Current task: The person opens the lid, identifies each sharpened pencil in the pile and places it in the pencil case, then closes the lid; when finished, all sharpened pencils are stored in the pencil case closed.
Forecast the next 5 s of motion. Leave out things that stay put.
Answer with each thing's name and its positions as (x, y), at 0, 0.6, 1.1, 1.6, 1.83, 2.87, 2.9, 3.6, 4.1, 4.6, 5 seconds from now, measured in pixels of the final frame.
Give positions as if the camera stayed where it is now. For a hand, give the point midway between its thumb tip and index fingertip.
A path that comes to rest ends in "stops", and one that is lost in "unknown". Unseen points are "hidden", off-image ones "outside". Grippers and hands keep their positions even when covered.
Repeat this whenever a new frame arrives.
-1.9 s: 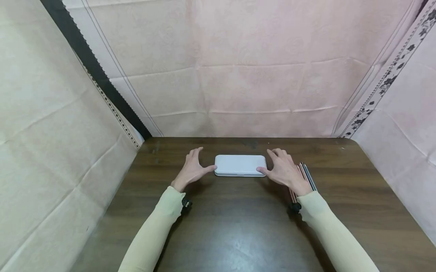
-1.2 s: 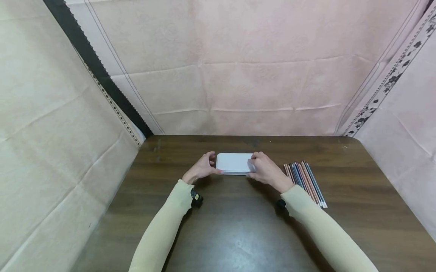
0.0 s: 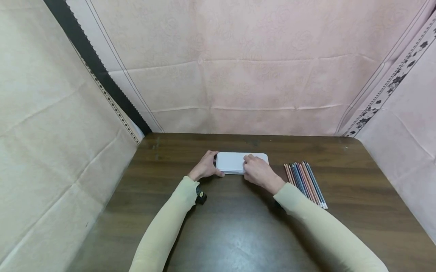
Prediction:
white pencil case lid: (242, 162) (241, 161) (241, 155) (241, 148) stops
right hand: (245, 170) (245, 171) (251, 161) (260, 146) (262, 140) (270, 139) (272, 139) (300, 161) (316, 183) (317, 187) (319, 188)

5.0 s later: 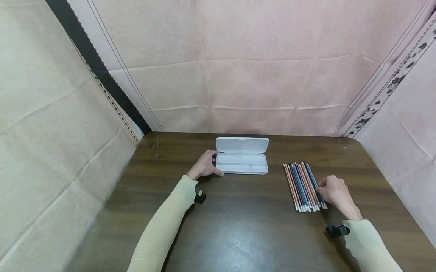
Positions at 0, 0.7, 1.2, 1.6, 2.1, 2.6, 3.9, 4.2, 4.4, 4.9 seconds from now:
light teal pencil: (316, 184) (316, 185) (317, 185) (317, 181) (297, 168) (270, 162) (242, 161) stops
right hand: (318, 188) (317, 191) (318, 190) (318, 184) (300, 175) (275, 165) (245, 160) stops

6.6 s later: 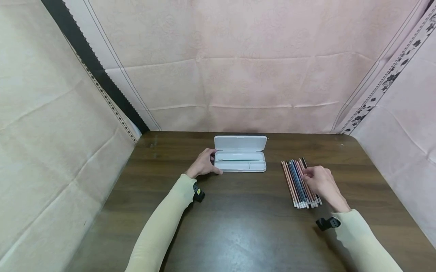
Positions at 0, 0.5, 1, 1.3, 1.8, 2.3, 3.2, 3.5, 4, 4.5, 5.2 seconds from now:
yellow pencil: (309, 180) (309, 180) (309, 180) (310, 180) (310, 181) (311, 179) (282, 162) (270, 160) (250, 157) (243, 157) (241, 158)
right hand: (301, 175) (307, 181) (310, 182) (311, 186) (310, 187) (310, 184) (290, 167) (275, 162) (254, 158) (246, 156) (243, 157)

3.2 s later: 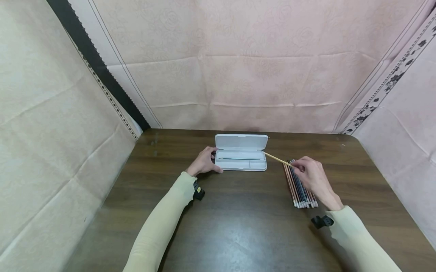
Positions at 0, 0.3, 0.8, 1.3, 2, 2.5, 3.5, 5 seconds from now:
yellow pencil: (283, 162) (271, 160) (251, 156) (243, 156) stops
right hand: (291, 167) (276, 162) (255, 157) (247, 155) (244, 156) (244, 156) (267, 158) (305, 185)

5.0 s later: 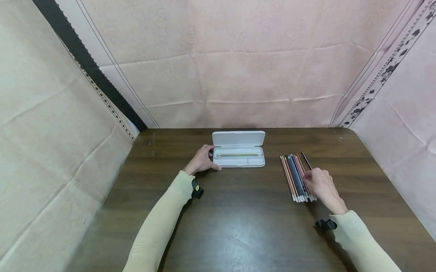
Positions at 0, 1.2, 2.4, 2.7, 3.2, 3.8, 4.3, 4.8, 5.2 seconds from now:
yellow pencil: (304, 177) (305, 177) (297, 164) (285, 159) (264, 155) (248, 150) (241, 151) stops
right hand: (303, 180) (306, 185) (301, 170) (292, 165) (271, 157) (253, 150) (244, 151) stops

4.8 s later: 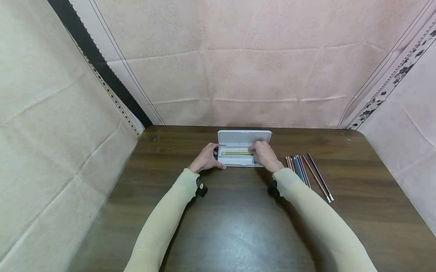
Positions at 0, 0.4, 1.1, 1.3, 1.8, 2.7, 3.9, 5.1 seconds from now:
dark blue pencil: hidden hidden hidden hidden hidden (307, 179) (308, 178) (288, 158)
right hand: (248, 152) (249, 153) (268, 149) (276, 151) (293, 161) (303, 180) (310, 184) (292, 165)

